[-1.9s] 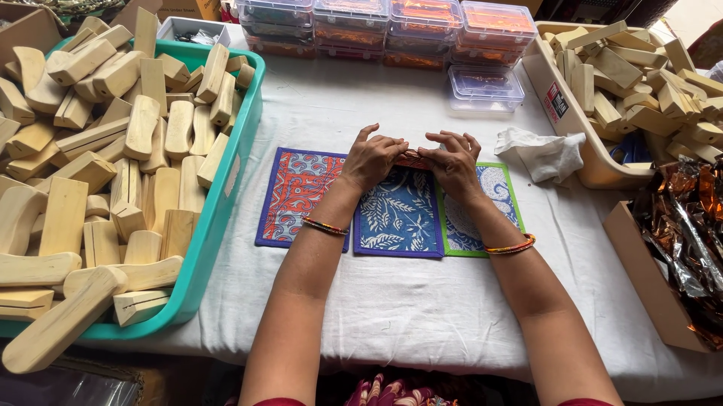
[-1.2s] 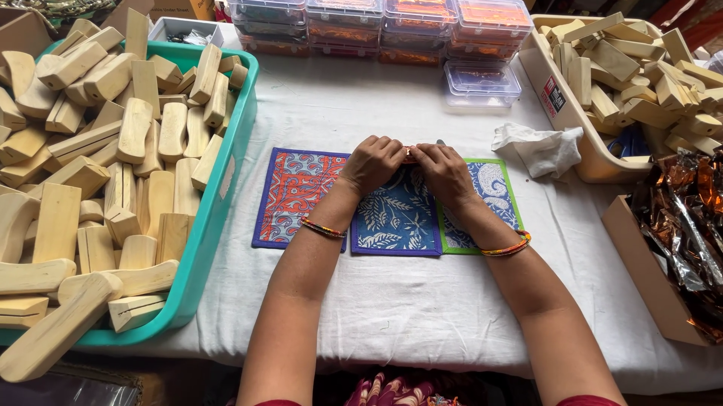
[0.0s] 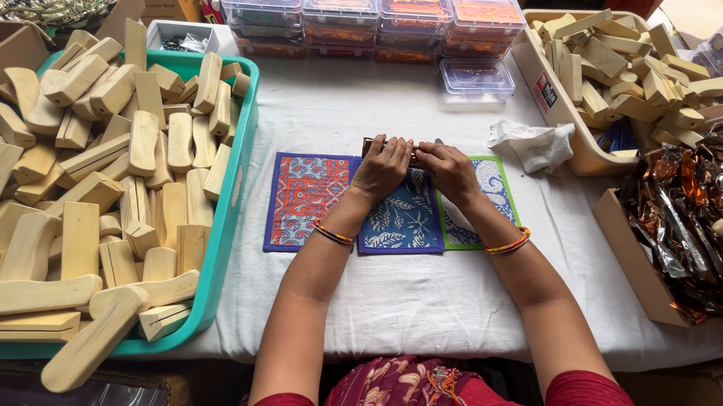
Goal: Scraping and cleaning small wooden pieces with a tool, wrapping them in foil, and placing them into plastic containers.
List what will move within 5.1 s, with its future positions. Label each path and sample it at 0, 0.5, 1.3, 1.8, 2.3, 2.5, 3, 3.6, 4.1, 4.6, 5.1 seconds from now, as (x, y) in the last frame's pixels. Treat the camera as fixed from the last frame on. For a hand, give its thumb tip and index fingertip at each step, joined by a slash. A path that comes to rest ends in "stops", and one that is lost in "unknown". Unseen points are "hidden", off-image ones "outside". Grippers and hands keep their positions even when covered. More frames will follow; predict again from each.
copper foil-wrapped bundle: (411, 153) (412, 157) (411, 155) (429, 187) (460, 244) (450, 214) (423, 165) stops
clear plastic hinged container: (476, 82) (476, 82) (479, 74) (444, 102) (419, 171) (409, 157) (434, 146) stops
left hand: (406, 156)/(410, 140) (403, 154)/(407, 141) (402, 151)/(406, 138) (419, 178)/(415, 167) (433, 261)/(425, 236) (429, 232)/(420, 206) (413, 178)/(402, 160) (420, 193)/(403, 184) (422, 192)/(409, 184) (420, 181)/(408, 172) (418, 175)/(412, 165)
right hand: (419, 161)/(417, 152) (461, 111)/(469, 107) (468, 97)/(471, 79) (445, 114)/(436, 117) (408, 233)/(410, 193) (408, 191)/(410, 151) (414, 130)/(411, 122) (434, 189)/(431, 174) (434, 189)/(431, 177) (431, 182)/(429, 177) (432, 162)/(439, 138)

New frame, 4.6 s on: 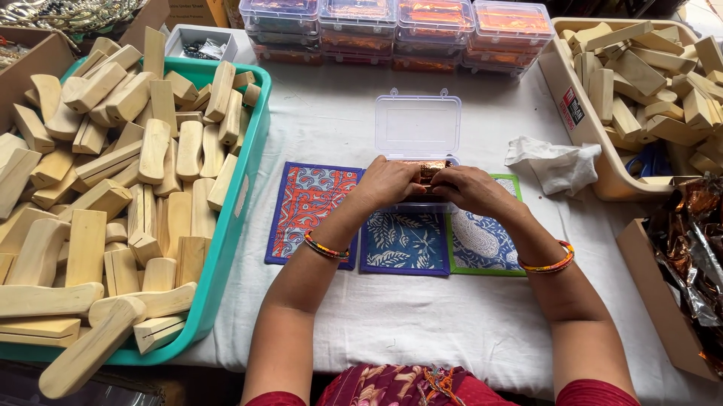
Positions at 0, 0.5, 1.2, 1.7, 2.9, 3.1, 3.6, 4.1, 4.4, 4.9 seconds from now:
left hand: (425, 193)/(414, 183) (423, 187)/(418, 176) (422, 177)/(450, 135) (420, 187)/(440, 134) (427, 188)/(442, 138) (426, 185)/(443, 138) (425, 186)/(443, 137) (389, 184)/(378, 174) (391, 190)/(385, 184) (390, 192)/(387, 193)
right hand: (436, 195)/(435, 189) (439, 174)/(448, 150) (490, 140)/(495, 145) (462, 183)/(455, 180) (453, 192)/(450, 172) (451, 185)/(450, 175) (457, 189)/(450, 174) (460, 189)/(449, 181) stops

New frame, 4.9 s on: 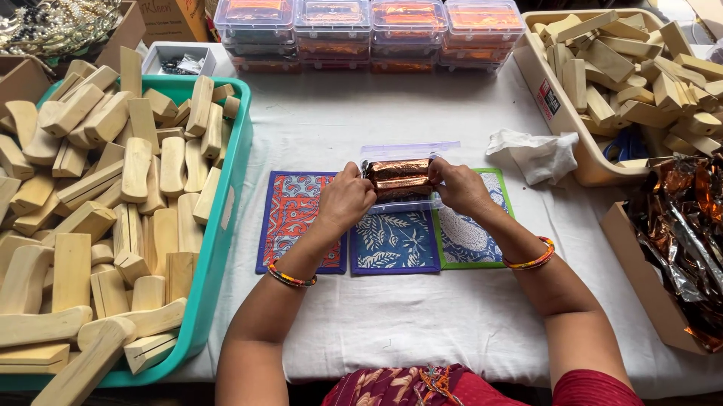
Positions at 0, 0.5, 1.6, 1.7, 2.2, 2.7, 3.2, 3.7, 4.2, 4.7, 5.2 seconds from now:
copper foil-wrapped bundle: (400, 179) (397, 177) (401, 184) (401, 184) (391, 174) (389, 171) (389, 162) (388, 160) (388, 164) (386, 164) (377, 117)
clear plastic hinged container: (402, 185) (398, 183) (399, 184) (398, 183) (389, 175) (386, 171) (387, 167) (386, 166) (386, 169) (383, 169) (368, 122)
left hand: (372, 191)/(368, 193) (366, 188)/(348, 163) (367, 218)/(369, 190) (377, 219)/(367, 192) (373, 208)/(368, 178) (372, 202)/(368, 174) (369, 191)/(368, 166) (363, 194)/(372, 165) (364, 191)/(365, 160) (368, 193)/(366, 162) (362, 181)/(348, 166)
right hand: (438, 183)/(433, 174) (432, 189)/(445, 178) (441, 202)/(449, 187) (439, 204)/(448, 187) (420, 199)/(412, 175) (421, 198)/(415, 174) (416, 201)/(415, 166) (418, 195)/(415, 166) (425, 188)/(408, 183) (413, 197)/(407, 182) (393, 146)/(387, 138)

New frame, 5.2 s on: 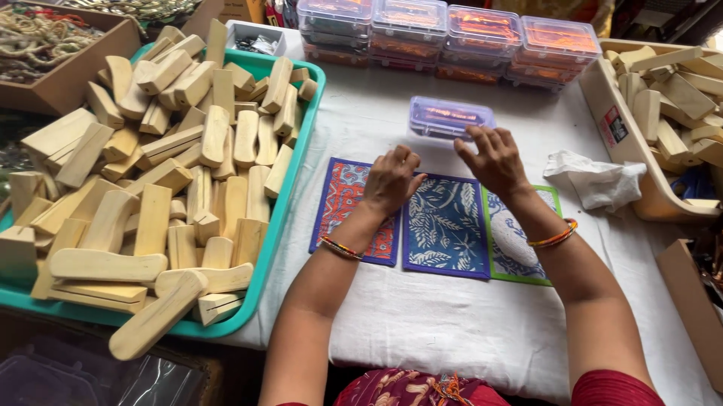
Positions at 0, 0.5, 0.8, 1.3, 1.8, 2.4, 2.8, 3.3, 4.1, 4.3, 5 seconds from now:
clear plastic hinged container: (451, 121) outside outside outside outside outside outside outside stops
flat grey metal scraping tool: hidden (513, 185) (513, 185) (513, 185) (513, 185) (513, 185) (519, 197) (518, 194) (516, 189) (515, 189) (544, 180)
pair of pale wooden handle pieces: hidden hidden hidden hidden hidden hidden hidden (242, 102) (453, 162) (473, 186) (477, 172)
left hand: (425, 179)/(415, 162) (429, 184)/(420, 178) (432, 179)/(426, 179) (434, 183)/(426, 182) (431, 179)/(425, 177) (430, 182)/(418, 176) (404, 136)/(394, 119) (249, 119)/(225, 98) (436, 176)/(450, 146) (462, 197)/(471, 170) (471, 162)/(479, 153)
right hand: (463, 148)/(458, 140) (376, 20)/(374, 16) (368, 9)/outside (370, 14)/outside (353, 32)/outside (517, 193)/(536, 160) (521, 201)/(516, 179) (511, 193)/(512, 191) (519, 192)/(522, 178) (519, 193)/(522, 179) (590, 165)/(610, 159)

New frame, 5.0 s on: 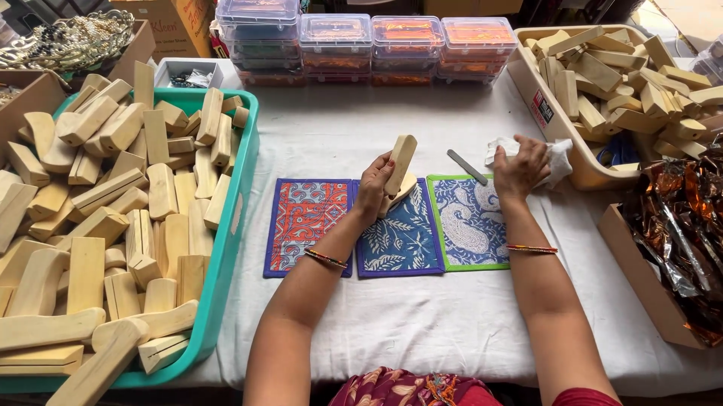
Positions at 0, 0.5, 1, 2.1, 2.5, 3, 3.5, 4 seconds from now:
flat grey metal scraping tool: (467, 167) (446, 146) (418, 153) (410, 161) (403, 163) (413, 157) (393, 188) (404, 161)
right hand: (500, 148)/(516, 140) (453, 158)/(455, 153) (427, 169)/(431, 155) (418, 177)/(418, 162) (414, 175)/(416, 168) (421, 168)/(425, 162) (406, 193)/(409, 185) (413, 174)/(419, 170)

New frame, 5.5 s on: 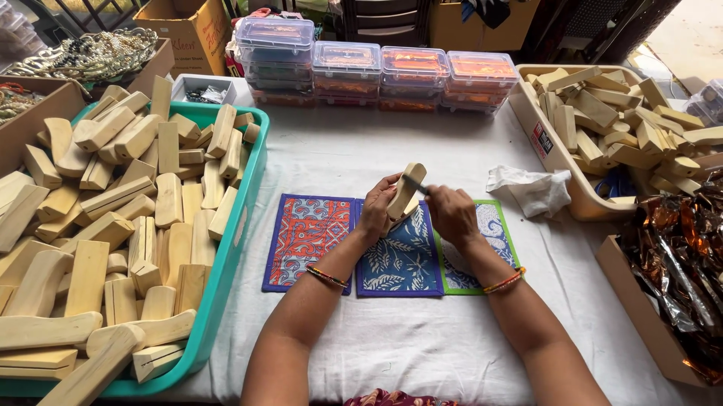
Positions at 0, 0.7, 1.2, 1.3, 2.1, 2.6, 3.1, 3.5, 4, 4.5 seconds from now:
flat grey metal scraping tool: (416, 185) (423, 176) (408, 202) (424, 178) (396, 206) (419, 184) (425, 175) (403, 202) (419, 180) (420, 182)
left hand: (393, 187)/(406, 172) (391, 188)/(403, 174) (391, 184)/(401, 169) (389, 185)/(402, 172) (383, 183)/(397, 169) (388, 186)/(402, 172) (390, 185)/(401, 169) (381, 181)/(395, 165) (370, 179)/(402, 172) (364, 177)/(400, 172)
right hand: (426, 195)/(434, 197) (433, 187)/(437, 189) (422, 206)/(424, 201) (434, 189)/(437, 186) (409, 211)/(414, 207) (428, 192)/(431, 193) (432, 186)/(436, 184) (416, 210)/(426, 209) (427, 190)/(430, 189) (428, 192)/(436, 195)

